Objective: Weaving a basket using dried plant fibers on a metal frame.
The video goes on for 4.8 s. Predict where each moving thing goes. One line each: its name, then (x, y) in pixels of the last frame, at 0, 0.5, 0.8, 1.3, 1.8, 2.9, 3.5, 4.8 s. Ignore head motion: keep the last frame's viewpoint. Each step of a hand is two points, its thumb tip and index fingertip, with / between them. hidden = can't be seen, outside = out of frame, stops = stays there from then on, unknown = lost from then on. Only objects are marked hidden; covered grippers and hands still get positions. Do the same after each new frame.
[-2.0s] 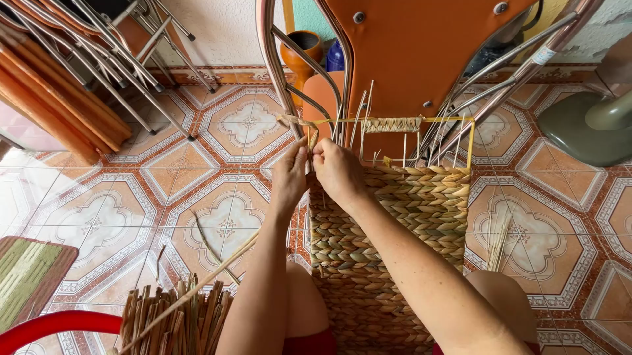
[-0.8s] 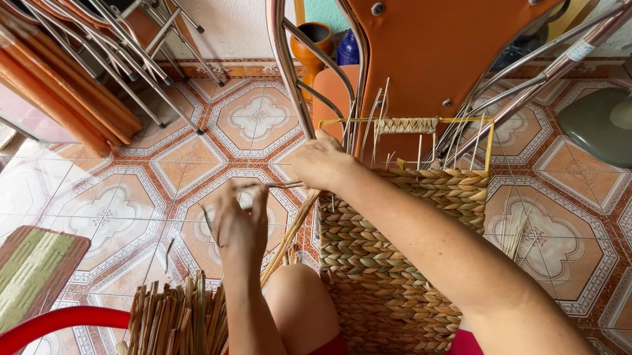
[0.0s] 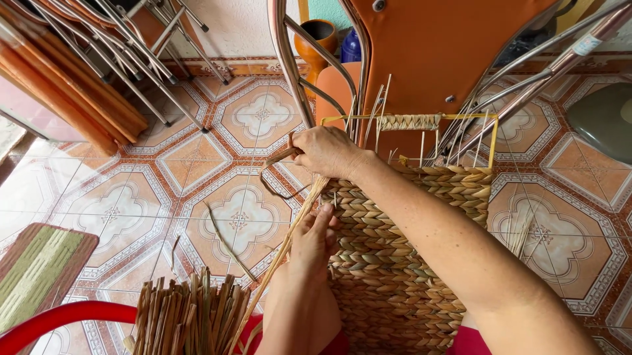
long pale dried fiber strand: (286, 245) (235, 195) (227, 193) (325, 154) (325, 146) (484, 86) (385, 255) (427, 204)
short brown dried fiber strand: (269, 166) (269, 165) (265, 162) (286, 169) (285, 172) (278, 169) (264, 184) (288, 191)
left hand: (329, 207)/(335, 210) (313, 179)/(311, 178) (305, 166)/(304, 161) (318, 163)/(323, 165) (325, 157)/(327, 151) (316, 156)/(326, 150) (328, 161)/(332, 158) (312, 160)/(311, 151)
right hand: (296, 162)/(300, 157) (297, 156)/(297, 147) (298, 153)/(300, 143) (334, 138)/(328, 141) (333, 143)/(332, 135) (470, 90)/(460, 102) (372, 165)/(363, 157) (336, 158)/(333, 148)

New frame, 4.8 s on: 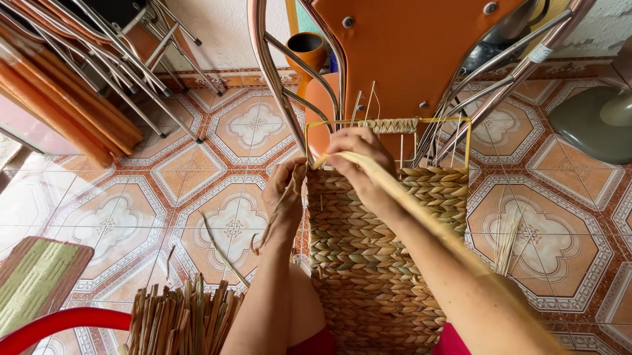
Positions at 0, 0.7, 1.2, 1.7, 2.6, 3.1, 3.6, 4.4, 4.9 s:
long pale dried fiber strand: (415, 210) (332, 256) (336, 257) (336, 255) (335, 256) (334, 261) (337, 260) (405, 120) (445, 294)
short brown dried fiber strand: (280, 199) (275, 183) (279, 182) (324, 139) (357, 170) (359, 173) (347, 170) (343, 175) (356, 194)
left hand: (304, 168)/(302, 160) (311, 166)/(313, 161) (308, 161)/(309, 159) (319, 162)/(323, 159) (308, 165)/(319, 171) (313, 169)/(306, 155) (320, 162)/(322, 159) (326, 158)/(322, 160) (330, 161)/(332, 163)
right hand: (325, 166)/(322, 156) (328, 166)/(326, 158) (322, 174)/(322, 167) (344, 167)/(352, 130) (369, 164)/(364, 162) (386, 167)/(379, 163) (376, 228)/(364, 232) (352, 160)/(347, 156) (353, 175)/(358, 166)

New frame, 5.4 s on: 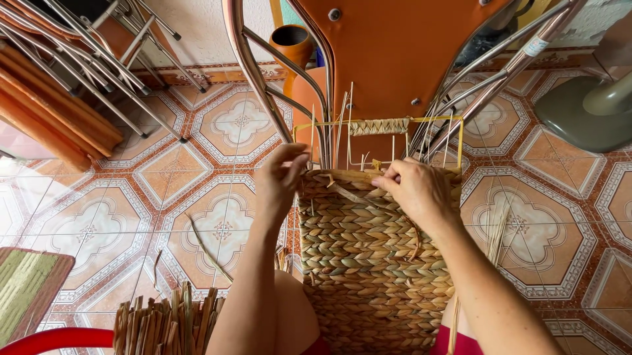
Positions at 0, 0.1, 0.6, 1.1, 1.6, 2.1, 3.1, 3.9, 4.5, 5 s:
long pale dried fiber strand: (367, 178) (371, 178) (428, 302) (430, 305) (343, 185) (347, 190) (430, 322) (431, 322) (433, 330) (435, 320)
short brown dried fiber strand: (363, 201) (363, 201) (330, 178) (360, 148) (356, 161) (403, 146) (344, 183) stops
long tan dried fiber strand: hidden hidden hidden hidden hidden hidden hidden (115, 330) (120, 304) (326, 170)
left hand: (309, 161)/(316, 158) (300, 160)/(300, 153) (324, 165)/(329, 162) (328, 162)/(327, 164) (330, 162)/(332, 165) (340, 163)/(339, 167) (297, 177)/(304, 179) (138, 329)/(124, 323) (120, 310)/(111, 307) (328, 180)/(324, 164)
right hand: (379, 187)/(392, 187) (379, 183)/(390, 176) (342, 180)/(341, 173) (354, 172)/(350, 163) (369, 170)/(358, 166) (349, 177)/(351, 166) (351, 170)/(362, 171) (352, 169)/(360, 170) (353, 171)/(361, 173) (356, 172)/(362, 171)

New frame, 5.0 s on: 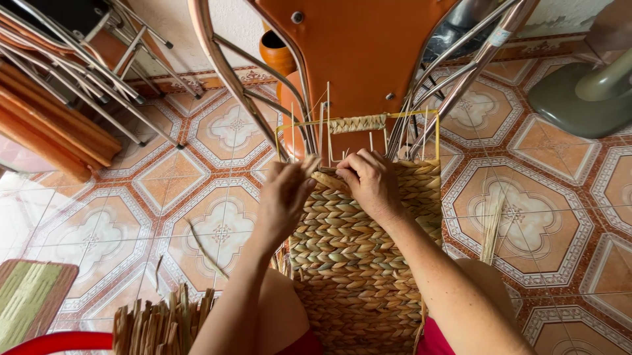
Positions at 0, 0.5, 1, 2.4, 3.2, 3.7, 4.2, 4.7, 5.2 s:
long pale dried fiber strand: (423, 311) (394, 233) (390, 241) (334, 186) (361, 189) (369, 193) (373, 204) (394, 210) (351, 193)
short brown dried fiber strand: (330, 181) (318, 175) (328, 184) hidden hidden hidden hidden hidden hidden
long tan dried fiber strand: (306, 170) (349, 167) (545, 225) (431, 221) (449, 166) (445, 148) (429, 128) (364, 155) (364, 191)
left hand: (308, 180)/(304, 165) (311, 168)/(311, 163) (312, 166)/(310, 162) (319, 166)/(325, 167) (320, 167)/(318, 164) (321, 166)/(315, 167) (327, 164)/(325, 168) (330, 167)/(326, 167) (331, 164)/(330, 170)
right hand: (338, 170)/(344, 169) (413, 124)/(407, 127) (468, 142)/(456, 136) (355, 181)/(357, 179) (345, 142)/(341, 146) (351, 146)/(348, 151) (356, 159)/(344, 155) (368, 159)/(373, 147) (369, 204)/(377, 203)

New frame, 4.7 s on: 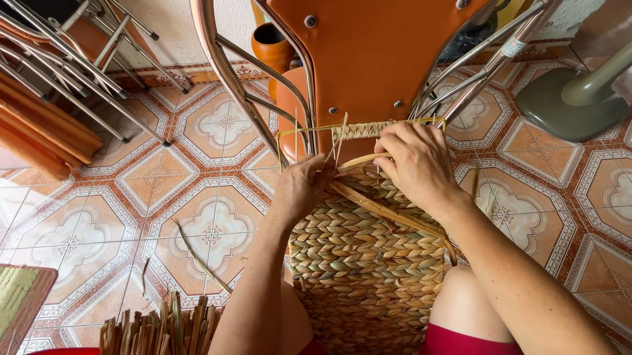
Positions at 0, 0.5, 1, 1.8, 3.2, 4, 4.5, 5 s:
long pale dried fiber strand: (400, 217) (356, 198) (399, 216) (458, 148) (454, 192) (441, 251) (476, 251) (484, 193)
long tan dried fiber strand: (370, 159) (371, 197) (394, 178) (355, 181) (365, 183) (431, 248) (466, 273) (443, 266)
left hand: (335, 171)/(330, 170) (337, 167)/(334, 174) (325, 166)/(320, 160) (342, 167)/(333, 165) (348, 165)/(346, 160) (348, 169)/(346, 171) (353, 173)/(348, 170) (358, 182)/(356, 173)
right hand: (375, 163)/(381, 151) (376, 211)/(383, 210) (398, 183)/(414, 174) (363, 179)/(363, 170) (370, 188)/(381, 181) (519, 307)/(516, 303) (600, 293)/(582, 286) unknown

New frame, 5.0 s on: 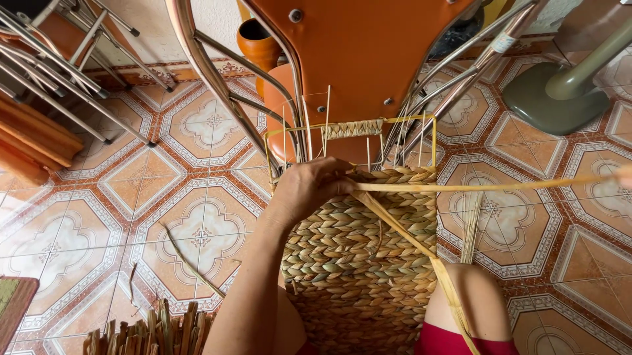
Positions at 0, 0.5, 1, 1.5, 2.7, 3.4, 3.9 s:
long pale dried fiber strand: (474, 187) (419, 159) (386, 190) (384, 205) (356, 205) (347, 200) (342, 180)
long tan dried fiber strand: (434, 261) (424, 260) (419, 267) (420, 265) (409, 261) (398, 260) (395, 260)
left hand: (348, 179)/(346, 170) (339, 172)/(334, 169) (339, 170)/(332, 169) (338, 171)/(331, 171) (342, 210)/(338, 190) (342, 208)/(342, 194) (349, 195)/(330, 200)

